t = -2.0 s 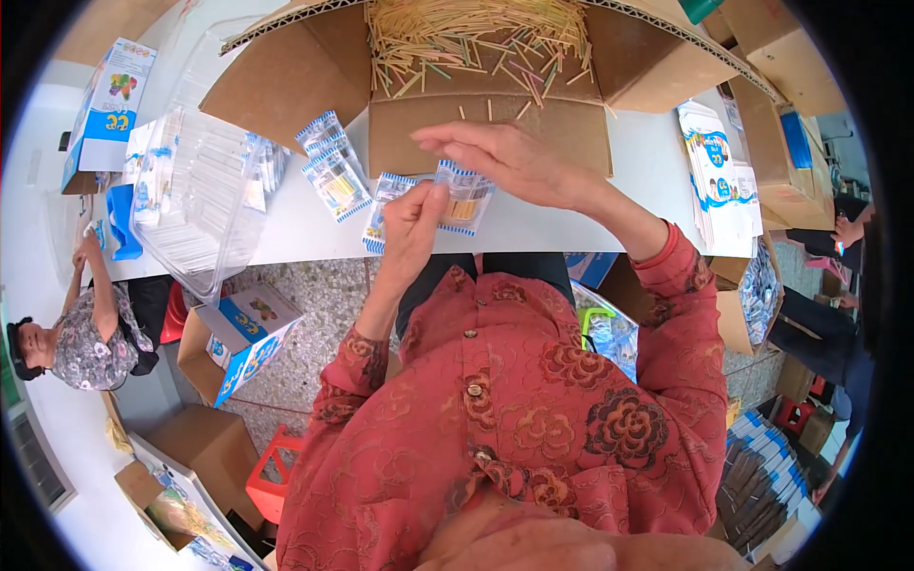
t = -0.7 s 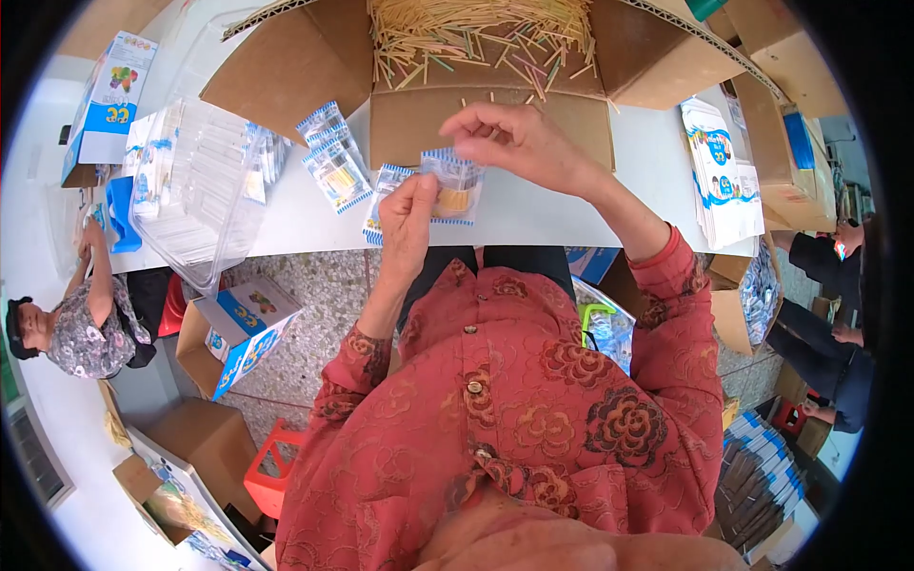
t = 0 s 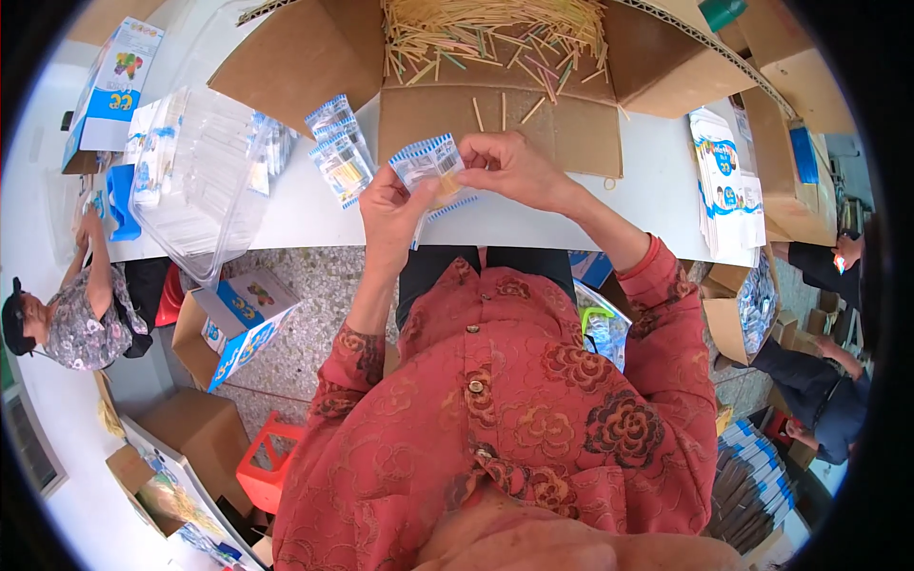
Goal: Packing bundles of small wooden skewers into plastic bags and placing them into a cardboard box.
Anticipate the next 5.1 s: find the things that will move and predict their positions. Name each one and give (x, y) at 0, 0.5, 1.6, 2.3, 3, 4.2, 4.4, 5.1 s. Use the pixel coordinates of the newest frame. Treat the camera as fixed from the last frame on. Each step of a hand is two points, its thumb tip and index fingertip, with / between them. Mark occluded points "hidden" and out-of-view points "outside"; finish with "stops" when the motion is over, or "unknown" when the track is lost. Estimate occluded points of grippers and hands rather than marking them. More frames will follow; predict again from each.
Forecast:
clear plastic bag with blue striped edges: (431, 176) (428, 183) (422, 218) (441, 219) (444, 217) (350, 176) stops
clear plastic bag with blue striped edges: (398, 193) (398, 193) (398, 193) (398, 193) (398, 193) (398, 193) (398, 193) (419, 206)
single wooden skewer: (533, 110) (525, 118) (471, 190) (483, 207) (472, 210) hidden hidden hidden
left hand: (434, 185)/(429, 166) (434, 195)/(428, 179) (439, 205)/(431, 193) (437, 217)/(440, 202) (438, 220)/(441, 206) (356, 191)/(315, 175) (394, 216)/(365, 196) (431, 209)/(404, 185)
right hand: (456, 178)/(455, 173) (532, 124)/(508, 102) (490, 187)/(480, 180) (495, 209)/(484, 200) (483, 210)/(469, 202) (429, 199)/(427, 165) (423, 203)/(420, 167) (444, 184)/(450, 175)

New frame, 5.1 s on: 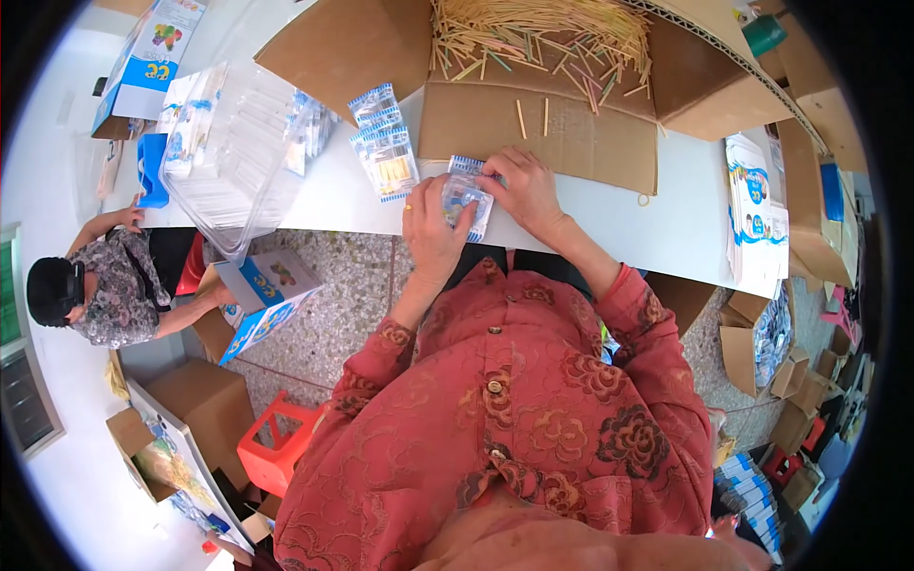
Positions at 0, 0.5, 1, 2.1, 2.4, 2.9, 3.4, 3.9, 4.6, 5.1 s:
clear plastic bag with blue striped edges: (466, 200) (467, 185) (482, 190) (521, 187) (533, 191) (537, 191) (528, 202) (533, 193) (459, 150) (454, 150)
left hand: (468, 205)/(443, 178) (463, 190)/(441, 166) (459, 193)/(455, 204) (461, 181)/(447, 173) (486, 192)/(474, 174) (495, 208)/(484, 210) (500, 211)/(488, 214) (492, 207)/(478, 211) (469, 204)/(455, 209) (485, 212)/(477, 212)
right hand: (483, 181)/(490, 173) (493, 177)/(489, 168) (497, 176)/(490, 166) (526, 168)/(518, 163) (526, 172)/(521, 165) (526, 191)/(533, 186) (537, 199)/(535, 163) (514, 210)/(514, 203) (559, 62)/(559, 43) (508, 4)/outside

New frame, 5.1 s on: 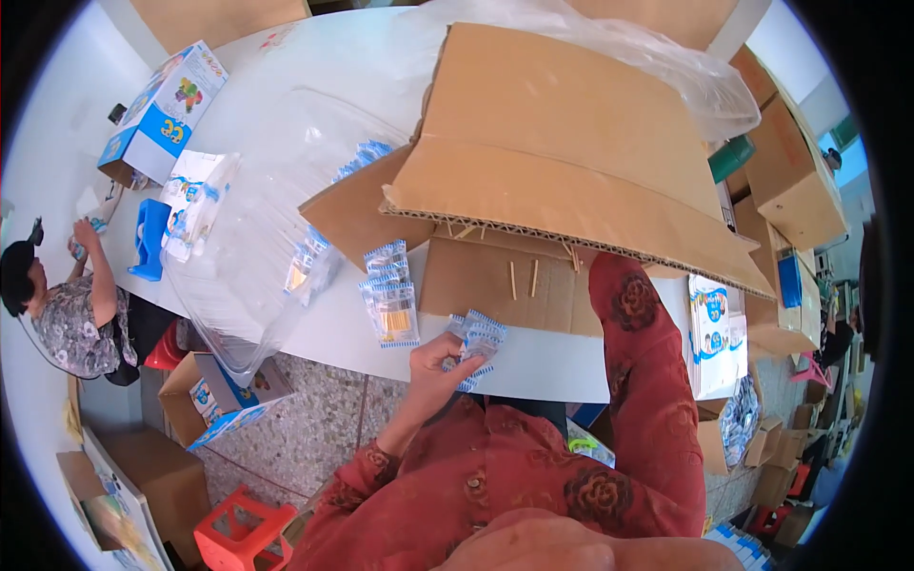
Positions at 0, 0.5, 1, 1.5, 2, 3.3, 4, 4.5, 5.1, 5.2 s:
clear plastic bag with blue striped edges: (480, 340) (477, 337) (477, 341) (477, 342) (481, 337) (509, 310) stops
bundle of wooden skewers: hidden hidden hidden hidden (557, 216) (567, 267) (582, 265) (578, 279) stops
left hand: (476, 361)/(469, 361) (470, 361)/(461, 362) (470, 367)/(464, 365) (466, 366)/(462, 360) (462, 351)/(458, 346) (504, 320)/(494, 316) stops
right hand: (512, 156)/(509, 137) (547, 214)/(545, 198) (551, 218)/(547, 205) (550, 213)/(544, 204) (534, 222)/(539, 219) (548, 288)/(544, 279) (565, 280)/(556, 274) (559, 295)/(551, 290) (550, 299)/(548, 291) (550, 300)/(550, 289)

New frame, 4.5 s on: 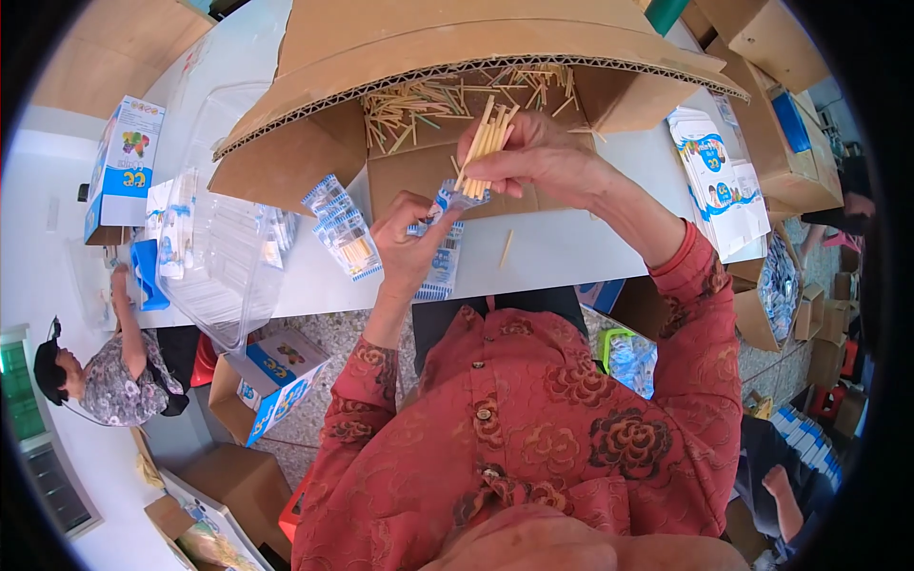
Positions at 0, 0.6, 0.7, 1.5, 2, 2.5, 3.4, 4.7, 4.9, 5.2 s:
clear plastic bag with blue striped edges: (454, 203) (454, 206) (453, 204) (455, 158) (452, 128) (451, 130) (457, 140) (445, 139) (446, 142) (454, 158)
bundle of wooden skewers: (486, 146) (487, 149) (489, 147) (472, 103) (450, 105) (451, 133) (455, 150) (446, 151) (445, 155) (454, 167)
left hand: (452, 214)/(434, 219) (453, 218)/(436, 220) (453, 218)/(436, 220) (457, 170)/(451, 170) (453, 144)/(451, 138) (453, 136)/(455, 124) (441, 138)/(454, 132) (430, 137)/(445, 130) (428, 137)/(443, 133) (440, 145)/(453, 143)
right hand: (467, 170)/(461, 168) (466, 178)/(465, 170) (465, 178)/(464, 168) (456, 119)/(472, 127) (447, 78)/(443, 89) (435, 93)/(420, 101) (443, 78)/(435, 79) (440, 84)/(425, 87) (441, 96)/(422, 89) (425, 126)/(405, 104)

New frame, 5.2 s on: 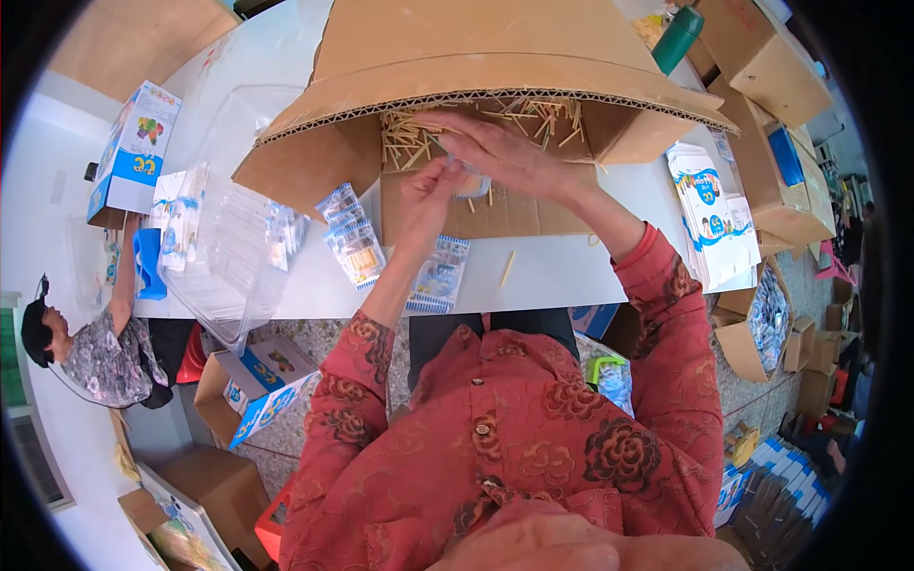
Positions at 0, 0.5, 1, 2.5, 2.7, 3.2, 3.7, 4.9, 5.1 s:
clear plastic bag with blue striped edges: (468, 177) (440, 168) (366, 249) (361, 256) stops
clear plastic bag with blue striped edges: (438, 274) (438, 274) (438, 274) (451, 259) (455, 256) (447, 253) (454, 264) (423, 253) (423, 253)
bundle of wooden skewers: (467, 186) (442, 179) (371, 257) (364, 265) stops
left hand: (454, 164)/(466, 164) (418, 164)/(433, 161) (371, 261)/(362, 250) (442, 266)/(438, 268) (449, 268)/(441, 269) (450, 268)/(439, 275) (461, 278)/(447, 279) (428, 270)/(422, 269) (428, 271)/(421, 271)
right hand: (444, 145)/(425, 122) (455, 180)/(449, 164) (427, 228)/(418, 222) (457, 254)/(464, 244) (459, 254)/(464, 242) (471, 256)/(462, 228) (469, 263)/(468, 253) (537, 93)/(505, 84) (540, 94)/(521, 86)

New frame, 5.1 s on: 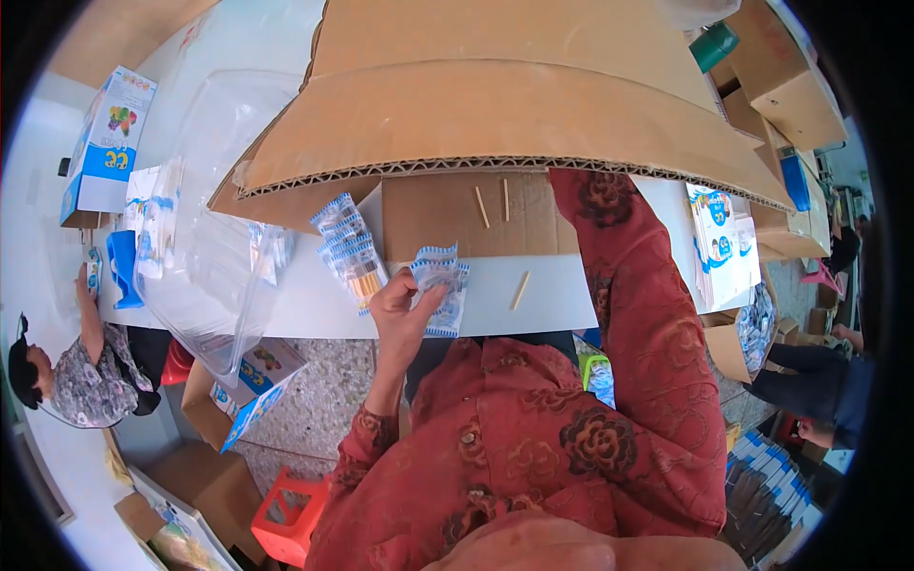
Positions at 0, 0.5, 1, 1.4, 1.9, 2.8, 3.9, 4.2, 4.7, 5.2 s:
clear plastic bag with blue striped edges: (436, 273) (456, 261) (467, 255) (479, 248) (473, 251) (487, 251) (468, 235) (473, 238) (480, 249) (490, 256)
bundle of wooden skewers: hidden hidden (534, 144) (538, 216) (531, 256) (518, 224) (477, 242) (477, 238) (481, 249) (486, 267)
single wooden skewer: (520, 290) (520, 290) (520, 290) (520, 290) (520, 290) (520, 290) (538, 241) (544, 223) (503, 247) (505, 245)
left hand: (439, 290)/(432, 290) (458, 283)/(452, 280) (466, 271)/(457, 269) (475, 267)/(466, 264) (478, 263)/(471, 260) (489, 266)/(485, 257) (466, 257)/(465, 243) (466, 260)/(466, 250) (475, 267)/(473, 256) (476, 268)/(479, 258)
right hand: (560, 91)/(539, 80) (539, 106)/(541, 89) (511, 164)/(504, 158) (517, 239)/(511, 225) (512, 269)/(506, 257) (510, 250)/(498, 227) (523, 289)/(516, 284) (540, 234)/(530, 213) (512, 238)/(505, 221) (508, 230)/(505, 221)

